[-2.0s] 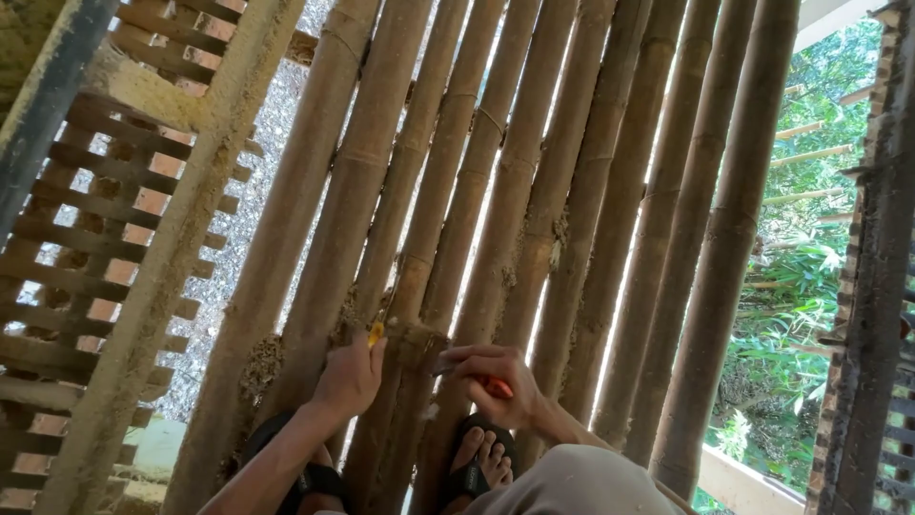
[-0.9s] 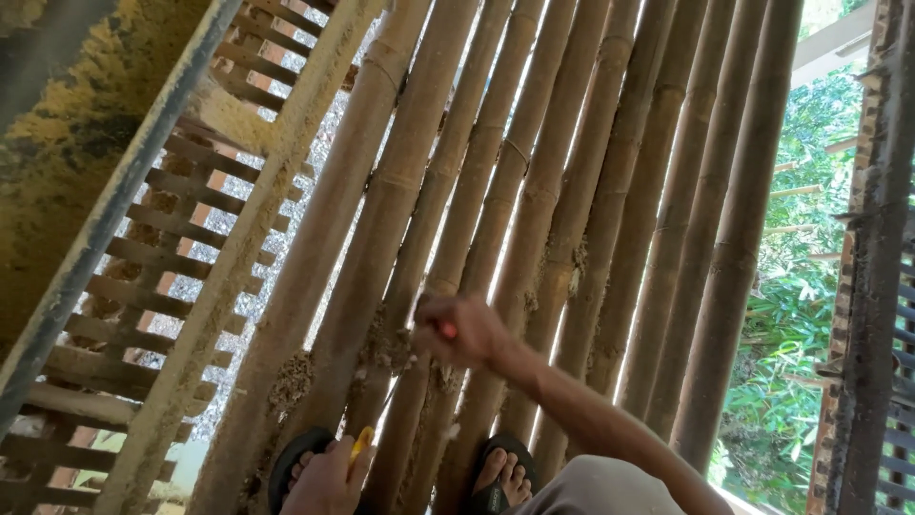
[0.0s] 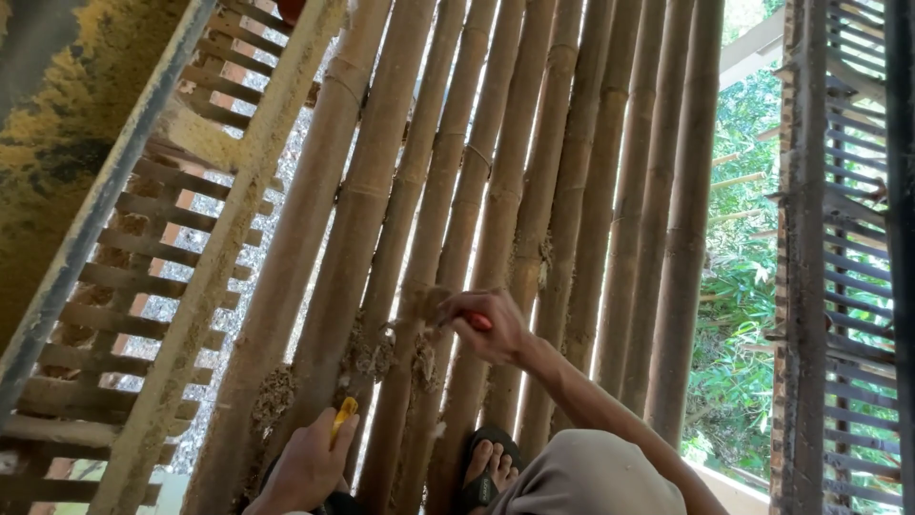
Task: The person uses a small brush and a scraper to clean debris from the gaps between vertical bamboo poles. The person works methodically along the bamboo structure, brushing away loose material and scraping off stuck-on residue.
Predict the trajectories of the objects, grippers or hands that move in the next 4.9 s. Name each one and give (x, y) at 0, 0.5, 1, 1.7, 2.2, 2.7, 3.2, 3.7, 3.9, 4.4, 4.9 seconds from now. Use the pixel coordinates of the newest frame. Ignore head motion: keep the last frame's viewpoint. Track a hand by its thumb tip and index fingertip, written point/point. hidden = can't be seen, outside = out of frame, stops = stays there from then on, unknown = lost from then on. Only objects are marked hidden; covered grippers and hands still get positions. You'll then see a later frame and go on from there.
red-handled paintbrush: (449, 310) (516, 324) (559, 348) (659, 353) (639, 317) (625, 267) (588, 245) (587, 383) (580, 381) (577, 386) (595, 380)
yellow-handled hook scraper: (349, 405) (386, 390) (486, 318) (497, 335) (512, 278) (483, 395) (492, 407) (490, 376) (514, 293) (501, 324) (493, 392)
left hand: (355, 417)/(347, 446) (393, 406)/(380, 429) (507, 336)/(474, 318) (505, 343)/(482, 371) (523, 287)/(500, 303) (487, 410)/(480, 424) (498, 421)/(486, 446) (496, 391)/(483, 423) (527, 301)/(503, 326) (515, 337)/(493, 366) (502, 405)/(491, 426)
right hand: (452, 316)/(441, 327) (520, 341)/(510, 342) (562, 361)/(555, 360) (662, 376)/(653, 366) (636, 336)/(629, 322) (624, 282)/(615, 277) (585, 256)/(579, 256) (586, 400)/(584, 413) (582, 405)/(575, 401) (584, 409)/(575, 405) (606, 398)/(597, 402)

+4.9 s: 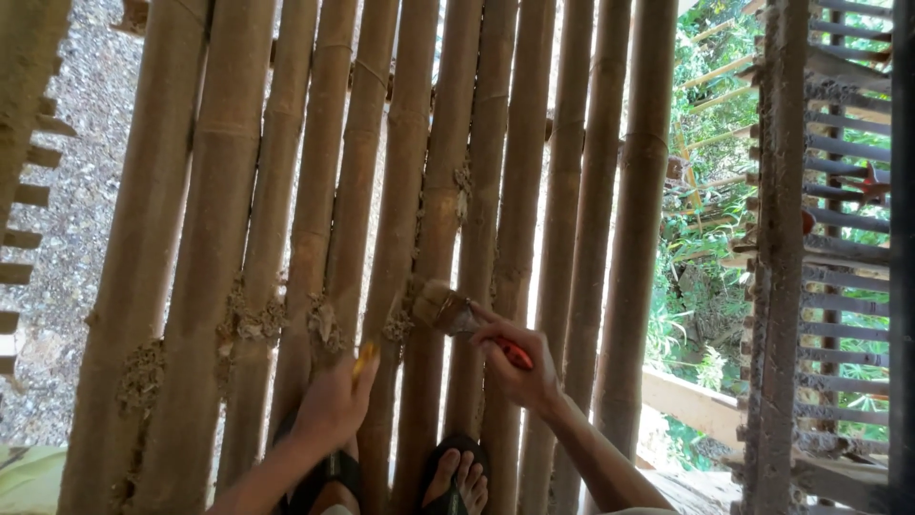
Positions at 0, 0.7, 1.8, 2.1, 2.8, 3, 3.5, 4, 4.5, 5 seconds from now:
red-handled paintbrush: (470, 323) (491, 315) (437, 276) (444, 359) (449, 359) (455, 361) (449, 363) (462, 274) (405, 355) (463, 361)
yellow-handled hook scraper: (369, 348) (397, 314) (358, 236) (395, 179) (389, 214) (375, 277) (376, 252) (339, 398) (335, 329) (385, 294)
left hand: (376, 361)/(369, 386) (402, 328)/(395, 341) (373, 242)/(364, 283) (405, 186)/(399, 215) (398, 219)/(395, 247) (382, 286)/(379, 308) (385, 257)/(379, 285) (348, 405)/(342, 440) (347, 339)/(341, 372) (391, 304)/(390, 319)
right hand: (484, 344)/(472, 350) (508, 337)/(494, 337) (431, 296)/(424, 298) (450, 378)/(439, 383) (462, 375)/(449, 383) (461, 378)/(450, 384) (458, 382)/(448, 388) (472, 287)/(456, 286) (410, 373)/(401, 390) (479, 378)/(465, 383)

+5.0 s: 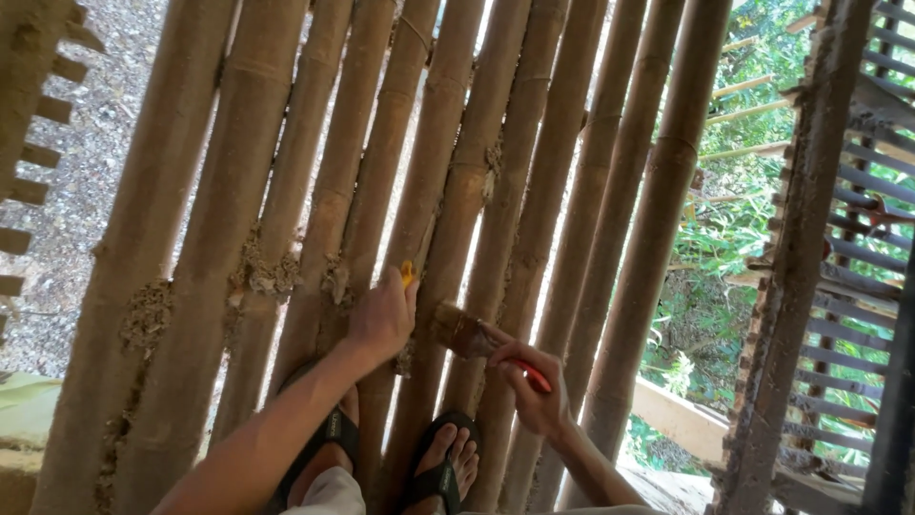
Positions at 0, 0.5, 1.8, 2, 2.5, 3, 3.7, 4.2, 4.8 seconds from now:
red-handled paintbrush: (486, 343) (473, 208) (495, 217) (460, 238) (456, 177) (408, 309) (462, 345) (572, 190) (534, 267)
yellow-handled hook scraper: (409, 267) (375, 366) (389, 332) (361, 327) (354, 255) (330, 257) (459, 177) (451, 281) (465, 195)
left hand: (415, 279)/(410, 294) (379, 382)/(366, 381) (395, 351)/(376, 350) (372, 339)/(362, 354) (368, 265)/(359, 287) (343, 267)/(336, 296) (469, 186)/(455, 200) (464, 298)/(440, 309) (480, 211)/(456, 223)
right hand: (501, 362)/(486, 365) (470, 224)/(457, 216) (492, 235)/(479, 233) (451, 265)/(447, 254) (460, 217)/(454, 203) (425, 354)/(388, 319) (470, 375)/(463, 373) (565, 206)/(562, 195) (536, 282)/(525, 278)

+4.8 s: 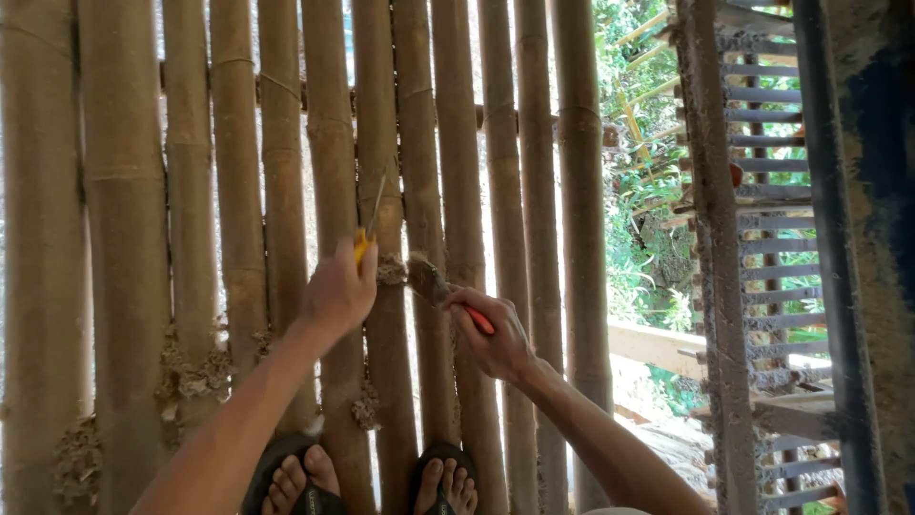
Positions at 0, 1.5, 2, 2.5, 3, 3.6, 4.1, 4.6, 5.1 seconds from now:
red-handled paintbrush: (448, 293) (453, 291) (427, 155) (424, 162) (426, 245) (471, 164) outside (374, 13) outside
yellow-handled hook scraper: (365, 237) (380, 257) (366, 242) (355, 257) (353, 234) (355, 224) (339, 213) stops
left hand: (382, 250)/(367, 266) (397, 271)/(383, 284) (380, 255)/(365, 269) (369, 279)/(358, 292) (364, 247)/(356, 251) (358, 242)/(343, 257) (319, 241)/(317, 241) (308, 245)/(316, 242) (319, 236)/(322, 240)
right hand: (453, 308)/(442, 307) (461, 307)/(448, 306) (423, 167)/(419, 167) (430, 165)/(415, 166) (428, 249)/(418, 251) (485, 166)/(473, 169) outside/(359, 8) (373, 6)/(361, 26) outside

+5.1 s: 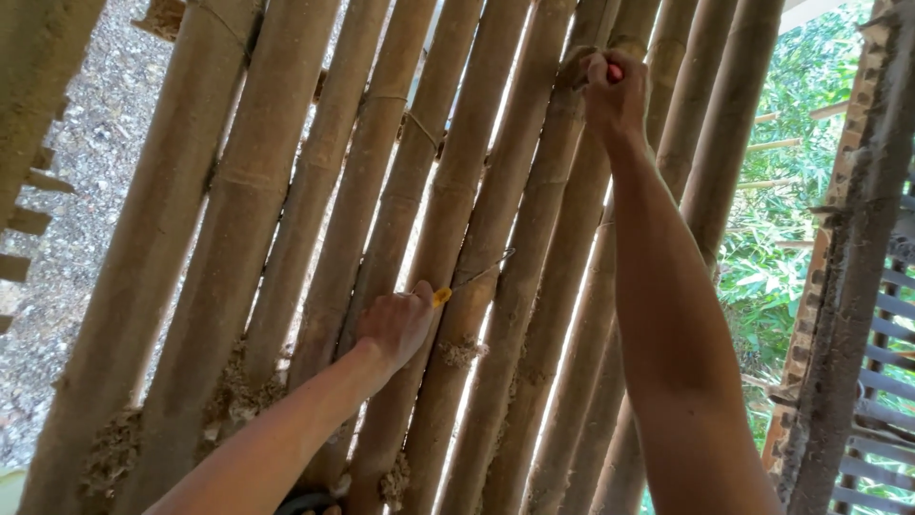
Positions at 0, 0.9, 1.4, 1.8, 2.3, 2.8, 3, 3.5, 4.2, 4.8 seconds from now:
red-handled paintbrush: (595, 69) (543, 192) (538, 279) (509, 294) (447, 300) (478, 422) (505, 404) outside (543, 403) outside
yellow-handled hook scraper: (445, 293) (447, 304) (472, 341) (368, 326) (333, 307) (375, 369) (372, 403) (365, 463) (395, 429) (350, 403)
left hand: (419, 315)/(417, 316) (426, 326)/(418, 332) (468, 368)/(448, 362) (384, 348)/(358, 354) (350, 330)/(325, 339) (388, 388)/(368, 387) (390, 428)/(363, 427) (391, 487)/(370, 504) (412, 451)/(390, 452) (362, 419)/(350, 415)
right hand: (591, 57)/(575, 63) (540, 193)/(527, 196) (528, 278)/(519, 280) (506, 337)/(499, 333) (457, 337)/(458, 329) (487, 475)/(466, 462) (520, 465)/(506, 450) outside (531, 441)/(518, 429) outside

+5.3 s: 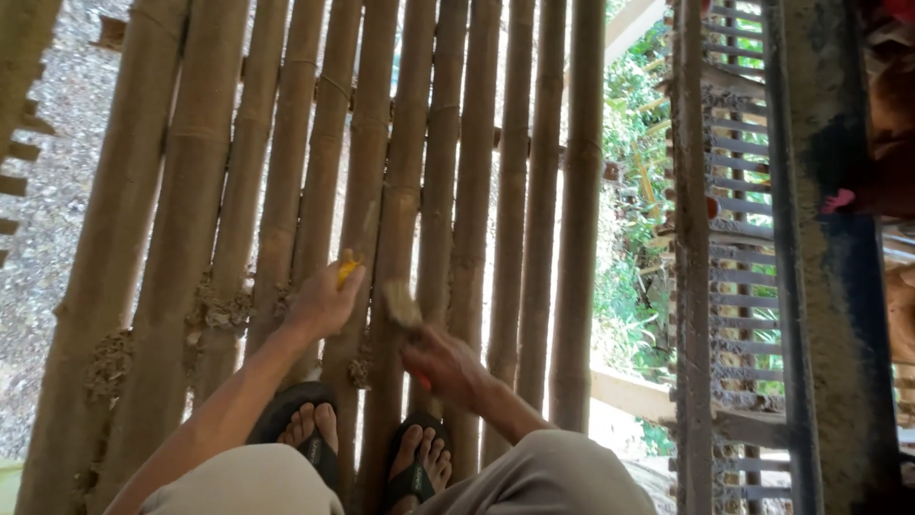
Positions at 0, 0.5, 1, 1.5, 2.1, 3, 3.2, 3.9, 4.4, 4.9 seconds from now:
red-handled paintbrush: (410, 329) (521, 305) (466, 279) (506, 353) (509, 290) (490, 271) (475, 297) (511, 287) (497, 259) (492, 259)
yellow-handled hook scraper: (349, 263) (416, 316) (379, 325) (421, 290) (414, 335) (392, 340) (404, 299) (409, 310) (415, 331) (420, 342)
left hand: (365, 275)/(353, 284) (421, 326)/(414, 332) (386, 338)/(380, 341) (425, 296)/(422, 312) (417, 347)/(414, 361) (397, 355)/(385, 364) (415, 315)/(399, 321) (415, 321)/(411, 341) (418, 343)/(415, 356) (427, 361)/(412, 356)
right hand: (410, 377)/(406, 367) (522, 321)/(515, 322) (468, 289)/(459, 293) (514, 366)/(501, 363) (518, 303)/(509, 296) (491, 274)/(484, 275) (473, 299)/(468, 305) (519, 290)/(509, 286) (501, 262)/(494, 258) (496, 259)/(489, 257)

